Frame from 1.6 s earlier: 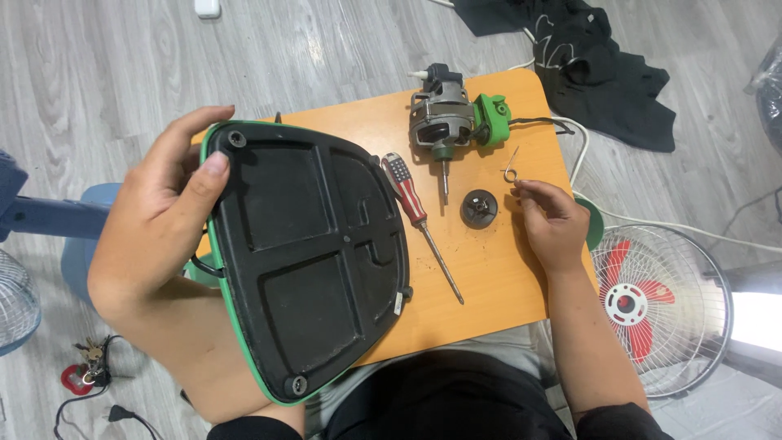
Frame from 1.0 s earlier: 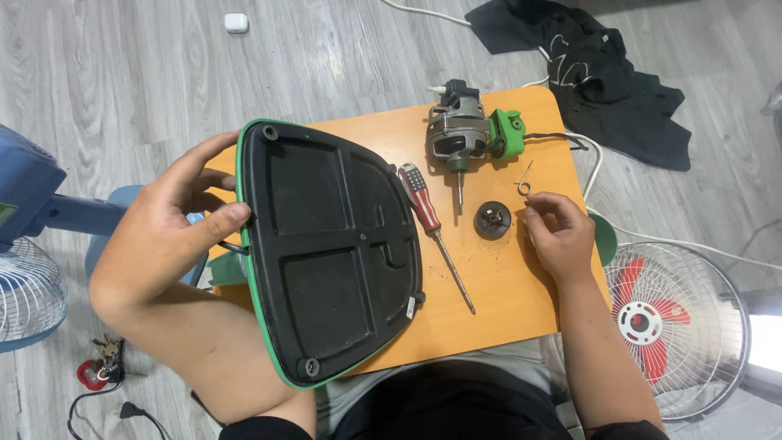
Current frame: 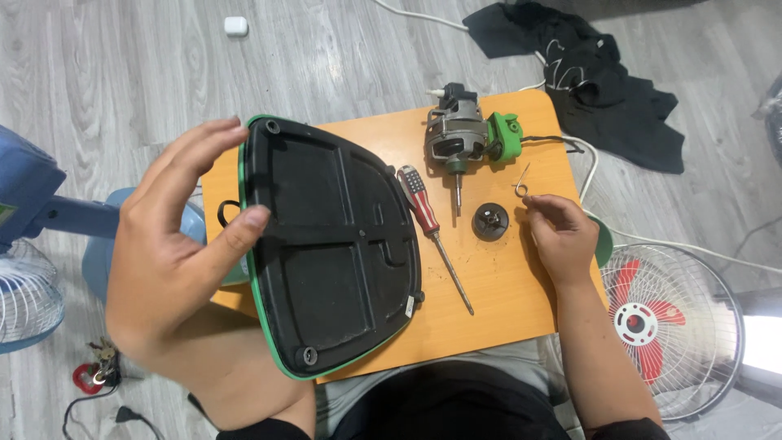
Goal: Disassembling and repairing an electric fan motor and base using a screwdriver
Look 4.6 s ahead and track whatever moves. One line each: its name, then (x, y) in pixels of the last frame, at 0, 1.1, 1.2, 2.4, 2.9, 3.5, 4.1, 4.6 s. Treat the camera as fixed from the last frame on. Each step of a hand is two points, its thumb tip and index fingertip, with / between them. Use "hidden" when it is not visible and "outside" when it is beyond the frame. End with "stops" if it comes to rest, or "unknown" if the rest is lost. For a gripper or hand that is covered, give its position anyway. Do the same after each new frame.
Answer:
small metal bolt: hidden (418, 310) (416, 314) (308, 273) (305, 244) hidden hidden hidden
left hand: (262, 220)/(244, 138) (410, 371)/(405, 337) (407, 368)/(400, 343) (310, 288)/(304, 261) (310, 256)/(304, 239) (374, 309)/(379, 291) (343, 314)/(347, 281) (273, 227)/(262, 181)
right hand: (533, 212)/(537, 202) (480, 374)/(474, 364) (464, 375)/(470, 365) (421, 203)/(408, 178) (411, 186)/(403, 152) (395, 321)/(385, 316) (477, 243)/(481, 240) (500, 188)/(494, 186)

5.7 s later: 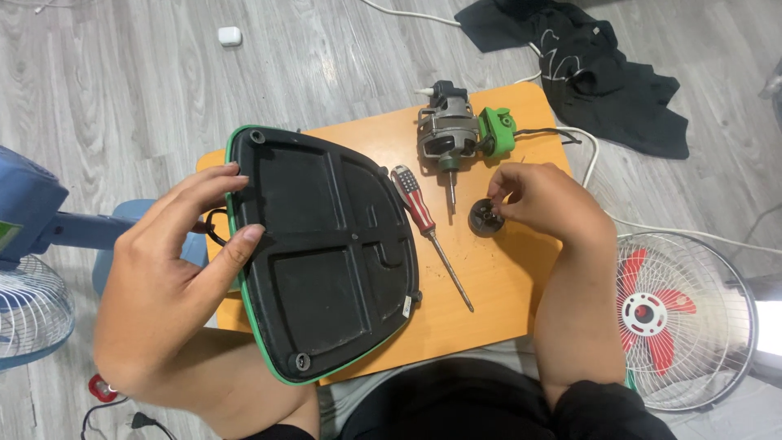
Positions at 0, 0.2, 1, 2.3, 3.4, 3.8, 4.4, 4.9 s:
green fan base with neck and black underside: (325, 248) (325, 248) (325, 248) (124, 126) (247, 228) (284, 260) (282, 269) (282, 269)
left hand: (259, 236)/(241, 186) (258, 236)/(241, 185) (217, 289)/(180, 223) (193, 185)/(159, 180) (189, 261)/(156, 233) (226, 233)/(211, 230) (293, 330)/(300, 324) (218, 321)/(221, 297)
right hand: (506, 215)/(497, 201) (506, 220)/(497, 205) (478, 235)/(488, 199) (457, 253)/(456, 207) (457, 250)/(459, 211) (457, 249)/(455, 211) (458, 253)/(459, 216) (462, 246)/(459, 214)

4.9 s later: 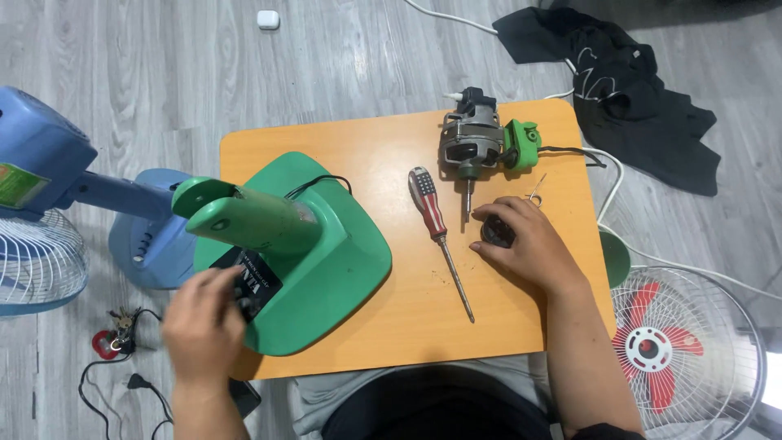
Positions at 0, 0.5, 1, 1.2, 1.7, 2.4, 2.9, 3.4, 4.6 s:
green fan base with neck and black underside: (293, 248) (293, 248) (294, 251) (287, 224) (286, 193) (286, 186) (289, 185) (285, 192) (287, 202)
fan motor with green bracket and wire: (472, 138) (472, 138) (472, 138) (472, 138) (472, 138) (472, 138) (469, 137) (476, 142) (494, 197)
round black cap holding screws: (497, 231) (496, 232) (494, 231) (498, 231) (503, 252) (519, 271) (519, 271) (519, 271) hidden
left hand: (227, 291)/(232, 268) (227, 191)/(209, 148) (300, 271)/(288, 196) (299, 222)/(268, 180) (293, 163)/(244, 139) (301, 180)/(230, 151) (300, 191)/(238, 157) (297, 195)/(225, 158) (421, 274)/(379, 208)
right hand: (475, 249)/(477, 216) (473, 250)/(474, 215) (475, 250)/(473, 216) (478, 249)/(476, 215) (480, 275)/(484, 249) (501, 205)/(512, 145) (479, 169)/(468, 105) (479, 150)/(486, 129) (562, 187)/(523, 132)

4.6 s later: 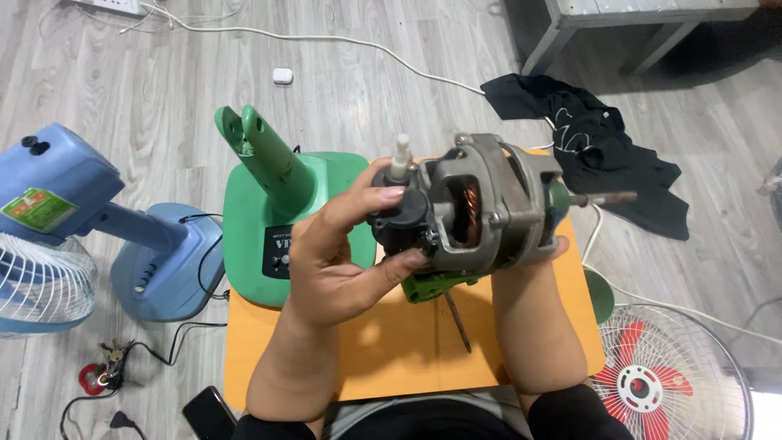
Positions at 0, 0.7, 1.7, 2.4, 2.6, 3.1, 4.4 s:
green fan base with neck and black underside: (293, 214) (293, 214) (293, 214) (293, 214) (293, 214) (293, 214) (310, 224)
fan motor with green bracket and wire: (483, 205) (499, 216) (517, 258) (536, 226) (539, 207) (630, 159) (687, 149)
left hand: (424, 262)/(396, 197) (455, 277)/(439, 248) (467, 316)/(467, 317) (480, 301)/(442, 203) (476, 285)/(449, 185) (443, 308)/(454, 251) (298, 192)/(255, 155)
right hand: (537, 205)/(504, 162) (542, 198)/(488, 181) (491, 213)/(458, 192) (548, 210)/(488, 161) (552, 211)/(487, 158) (613, 203)/(556, 112) (715, 186)/(625, 104)

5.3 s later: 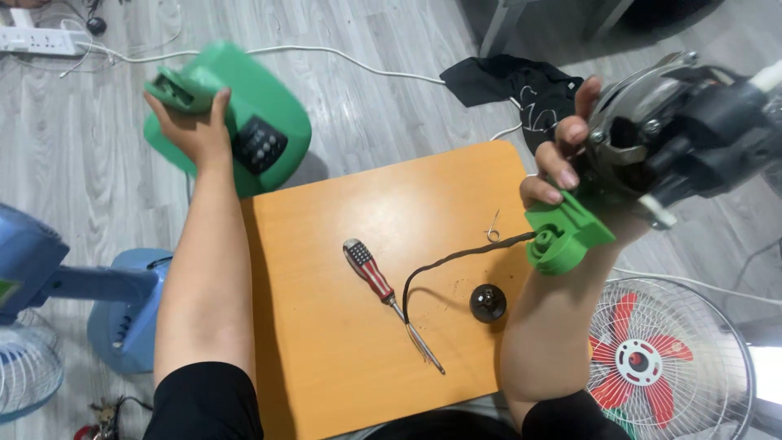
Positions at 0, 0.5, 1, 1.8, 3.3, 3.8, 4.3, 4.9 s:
green fan base with neck and black underside: (227, 120) (246, 156) (242, 166) (249, 167) (244, 163) stops
fan motor with green bracket and wire: (666, 134) (536, 129) (505, 121) (442, 147) (244, 236) (277, 238) (243, 272) (337, 245)
screwdriver with flag-pattern handle: (387, 296) (387, 296) (387, 296) (387, 296) (336, 348) (335, 350) (488, 323) (492, 272)
left hand: (226, 93)/(152, 84) (232, 135)/(191, 124) (230, 146)/(196, 147) (210, 137)/(164, 124) (310, 256)/(229, 200) (300, 265)/(245, 209) (244, 312)/(237, 229) (348, 267)/(323, 211)
right hand: (666, 169)/(592, 82) (600, 128)/(477, 102) (568, 122)/(452, 101) (505, 119)/(433, 113) (329, 352)/(328, 302) (335, 364)/(325, 338) (513, 327)/(556, 245) (550, 273)/(589, 256)

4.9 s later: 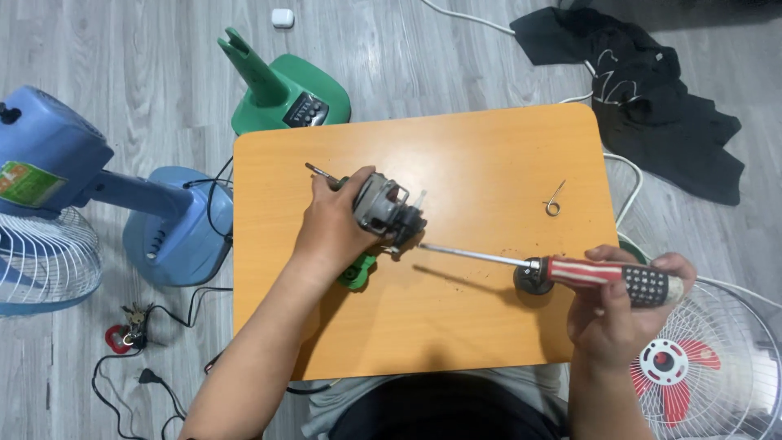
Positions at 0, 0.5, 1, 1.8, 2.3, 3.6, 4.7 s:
screwdriver with flag-pattern handle: (547, 268) (525, 189) (515, 186) (500, 186) (502, 194) (496, 183) (499, 184)
left hand: (386, 233)/(368, 169) (411, 234)/(349, 186) (405, 248)/(382, 180) (413, 249)/(386, 187) (410, 245)/(387, 188) stops
right hand: (612, 280)/(660, 268) (582, 169)/(628, 148) (574, 172)/(597, 163) (563, 167)/(587, 166) (557, 192)/(598, 174) (557, 192)/(584, 156) (558, 194)/(590, 156)

